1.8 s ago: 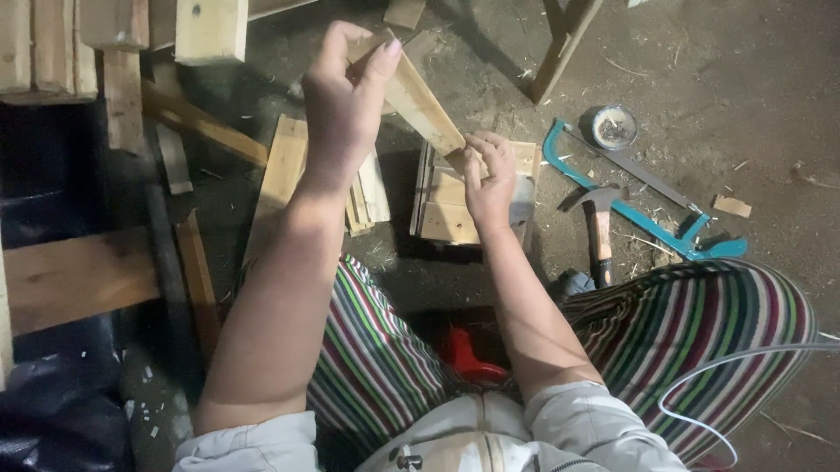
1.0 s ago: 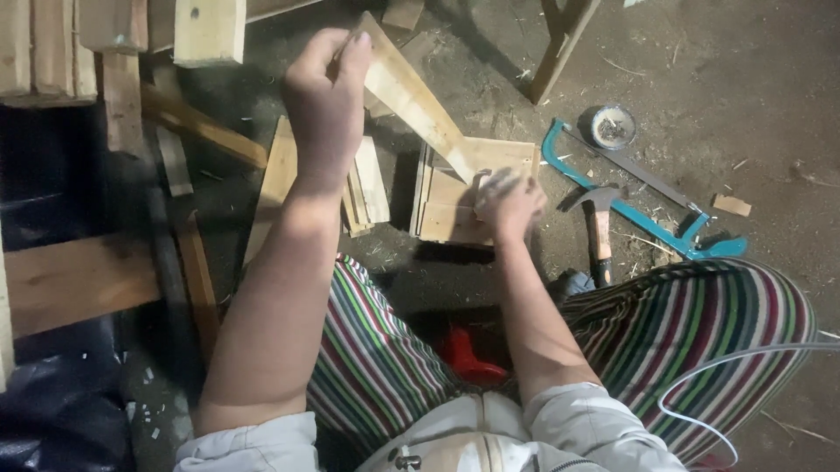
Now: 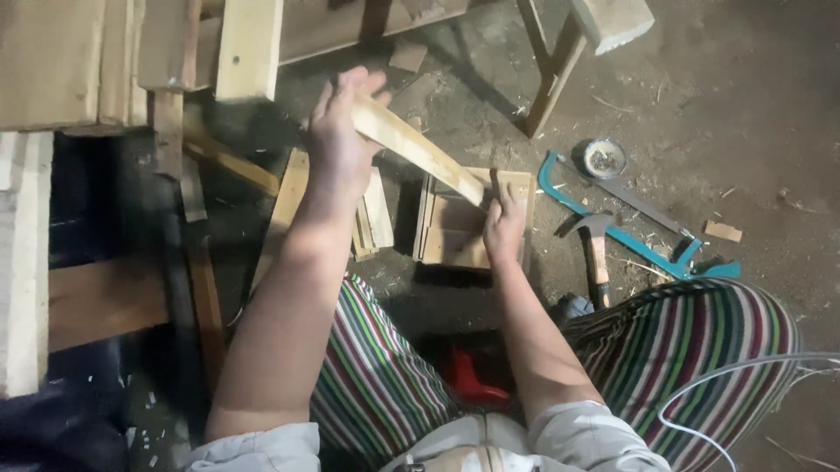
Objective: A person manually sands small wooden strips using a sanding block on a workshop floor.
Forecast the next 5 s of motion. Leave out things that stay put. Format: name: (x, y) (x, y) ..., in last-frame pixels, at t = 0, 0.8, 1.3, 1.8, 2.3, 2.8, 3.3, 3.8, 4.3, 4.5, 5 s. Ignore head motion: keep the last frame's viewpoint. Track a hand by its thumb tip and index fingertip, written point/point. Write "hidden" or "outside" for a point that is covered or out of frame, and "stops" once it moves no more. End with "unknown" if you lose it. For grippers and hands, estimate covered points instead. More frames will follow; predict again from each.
thin pale wooden strip: (415, 148) (401, 161) (408, 152) (406, 153) (414, 154) (416, 152) (425, 141) (418, 152) (405, 153) (405, 157) (413, 162)
folded sandpaper piece: (497, 191) (474, 199) (460, 175) (475, 199) (467, 164) (455, 160) (450, 100) (506, 215) (462, 179) (477, 179) (488, 207)
left hand: (342, 81)/(366, 70) (328, 84)/(336, 76) (341, 77)/(353, 80) (338, 73)/(346, 87) (383, 90)/(383, 101) (394, 88)/(373, 122) (417, 88)/(407, 111) (349, 70)/(358, 80) (348, 83)/(349, 76) (347, 86)/(351, 77) (363, 89)/(362, 78)
right hand: (495, 204)/(498, 182) (463, 207)/(461, 189) (449, 193)/(441, 170) (471, 216)/(480, 194) (462, 194)/(457, 158) (452, 197)/(446, 159) (437, 165)/(432, 98) (495, 235)/(493, 201) (463, 207)/(450, 168) (463, 200)/(473, 165) (481, 215)/(480, 186)

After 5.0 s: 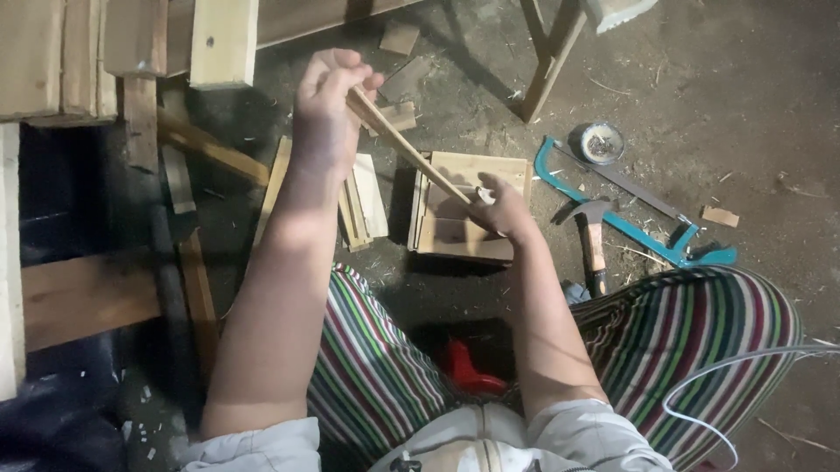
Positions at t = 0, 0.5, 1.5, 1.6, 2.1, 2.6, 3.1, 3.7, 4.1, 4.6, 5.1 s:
thin pale wooden strip: (409, 152) (411, 153) (417, 160) (417, 160) (406, 161) (396, 161) (398, 168) (399, 168) (400, 166) (397, 164) (405, 160)
folded sandpaper piece: (487, 199) (487, 203) (489, 213) (489, 213) (489, 213) (493, 207) (496, 196) (505, 204) stops
left hand: (357, 74)/(356, 62) (360, 75)/(358, 61) (362, 77)/(362, 60) (360, 80)/(361, 60) (352, 83)/(361, 60) (324, 75)/(335, 61) (304, 82)/(298, 76) (312, 88)/(302, 92) (316, 87)/(304, 92) (319, 68)/(327, 62) (339, 72)/(358, 60)
right hand: (479, 207)/(479, 176) (456, 198)/(452, 185) (482, 184)/(481, 180) (502, 174)/(499, 171) (506, 194)/(521, 175) (486, 239)/(479, 199) (494, 215)/(494, 195) (467, 213)/(470, 206) (467, 205)/(470, 209) (480, 238)/(485, 204) (490, 217)/(491, 196)

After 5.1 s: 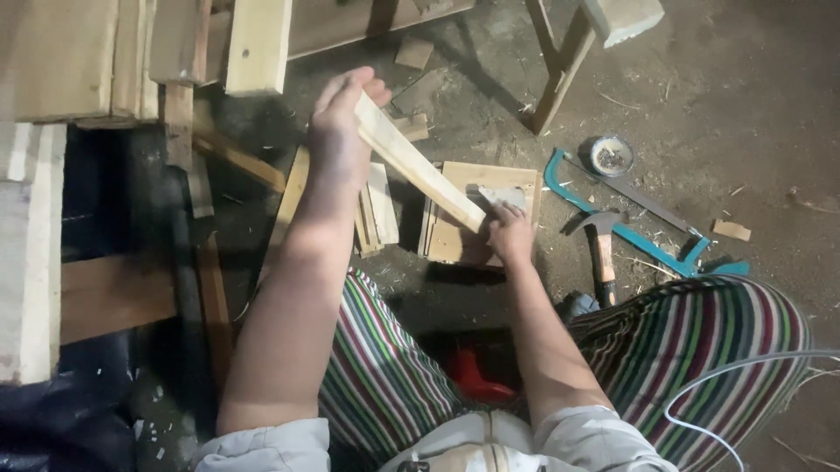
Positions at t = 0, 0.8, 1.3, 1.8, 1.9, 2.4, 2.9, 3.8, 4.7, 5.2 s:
thin pale wooden strip: (415, 167) (440, 173) (440, 171) (440, 173) (439, 174) (438, 166) (435, 165) (446, 171) (446, 169) (437, 172)
left hand: (354, 83)/(371, 72) (431, 113)/(447, 106) (432, 112)/(449, 103) (427, 107)/(443, 100) (428, 106)/(443, 100) (420, 97)/(443, 101) (419, 97)/(440, 99) (443, 109)/(466, 115) (437, 108)/(462, 111) (406, 92)/(432, 100)
right hand: (496, 224)/(497, 203) (448, 166)/(452, 158) (455, 157)/(459, 162) (502, 154)/(494, 161) (533, 149)/(518, 155) (462, 173)/(449, 146) (465, 182)/(449, 154) (463, 165)/(467, 166) (478, 167)/(481, 168) (552, 169)/(550, 162)

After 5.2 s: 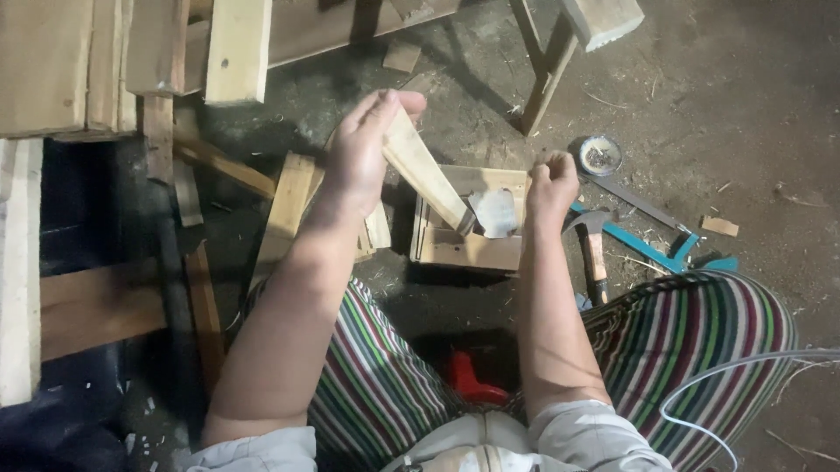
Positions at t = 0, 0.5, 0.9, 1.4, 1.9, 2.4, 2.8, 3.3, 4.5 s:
thin pale wooden strip: (424, 172) (414, 168) (409, 161) (411, 158) (416, 161) (424, 167) (431, 164) (435, 165) (425, 177)
left hand: (390, 92)/(418, 99) (370, 91)/(402, 93) (368, 93)/(393, 83) (380, 99)/(400, 90) (390, 103)/(411, 92) (396, 105)/(418, 96) (414, 114)/(433, 104) (428, 120)/(449, 109) (387, 101)/(409, 89)
right hand: (542, 166)/(540, 159) (472, 221)/(480, 198) (436, 186)/(439, 181) (434, 184)/(436, 181) (437, 185)/(442, 183) (472, 171)/(476, 169) (453, 167)/(458, 163) (460, 167)/(462, 161) (486, 231)/(483, 210)

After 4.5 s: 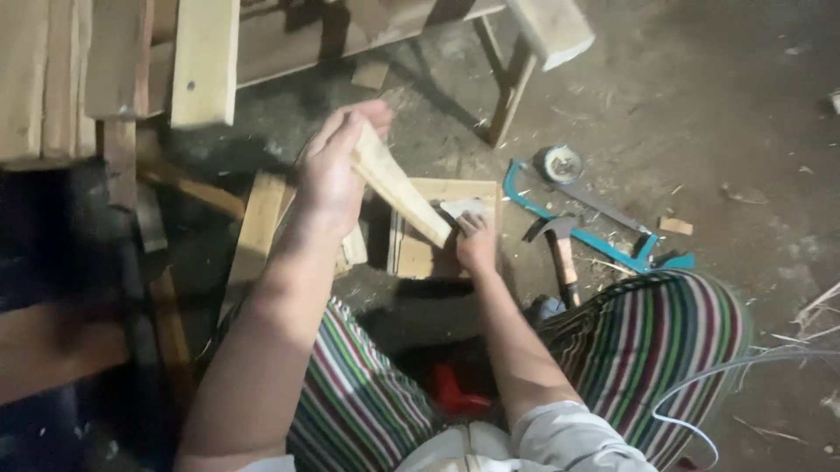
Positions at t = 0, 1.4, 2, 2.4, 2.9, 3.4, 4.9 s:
thin pale wooden strip: (398, 190) (409, 209) (383, 193) (373, 191) (370, 191) (385, 183) (393, 200)
folded sandpaper piece: (467, 212) (452, 219) (456, 223) (387, 175) (381, 172) (406, 185) (440, 224)
left hand: (357, 116)/(378, 103) (360, 117)/(367, 92) (297, 102)/(314, 97) (301, 99)/(304, 116) (300, 99)/(289, 121) (378, 112)/(369, 121) (340, 125)/(333, 113)
right hand: (463, 236)/(459, 216) (441, 231)/(430, 221) (452, 241)/(447, 218) (396, 220)/(389, 177) (390, 222)/(382, 187) (426, 207)/(420, 199) (452, 234)/(443, 231)

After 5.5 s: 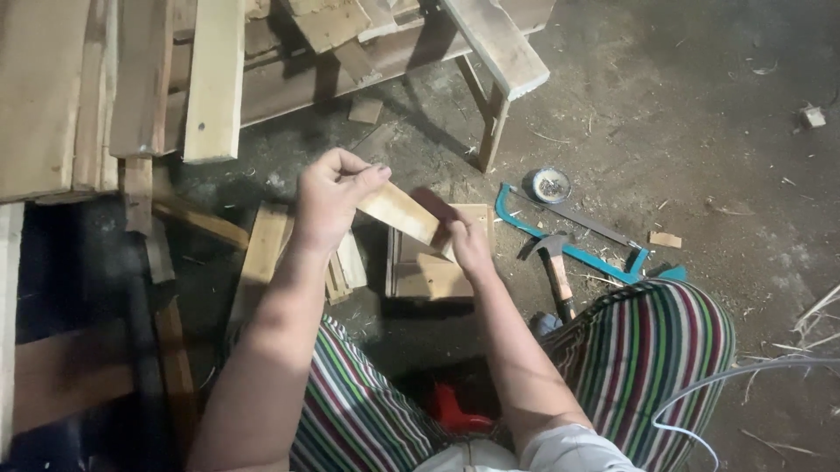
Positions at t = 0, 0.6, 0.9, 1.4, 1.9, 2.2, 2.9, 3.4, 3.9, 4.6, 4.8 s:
thin pale wooden strip: (404, 215) (408, 223) (396, 224) (394, 218) (412, 237) (417, 239) (400, 232) (398, 221) (391, 224) (355, 211) (371, 210)
folded sandpaper piece: (436, 208) (436, 223) (394, 199) (398, 198) (439, 233) (429, 212) (389, 193) (417, 202) (435, 223) (379, 191) (390, 194)
left hand: (387, 168)/(370, 173) (370, 169)/(366, 154) (381, 170)/(381, 152) (376, 159)/(370, 114) (398, 179)/(411, 132) (405, 187)/(430, 161) (364, 146)/(376, 149) (375, 147)/(361, 141) (366, 160)/(316, 140) (359, 163)/(324, 170) (349, 173)/(332, 171)
right hand: (452, 226)/(441, 211) (449, 235)/(437, 225) (411, 227)/(394, 215) (416, 224)/(402, 214) (438, 232)/(428, 226) (437, 217)/(425, 206) (389, 237)/(386, 199) (420, 232)/(413, 226) (439, 238)/(433, 235) (402, 230)/(391, 209) (415, 238)/(404, 212)

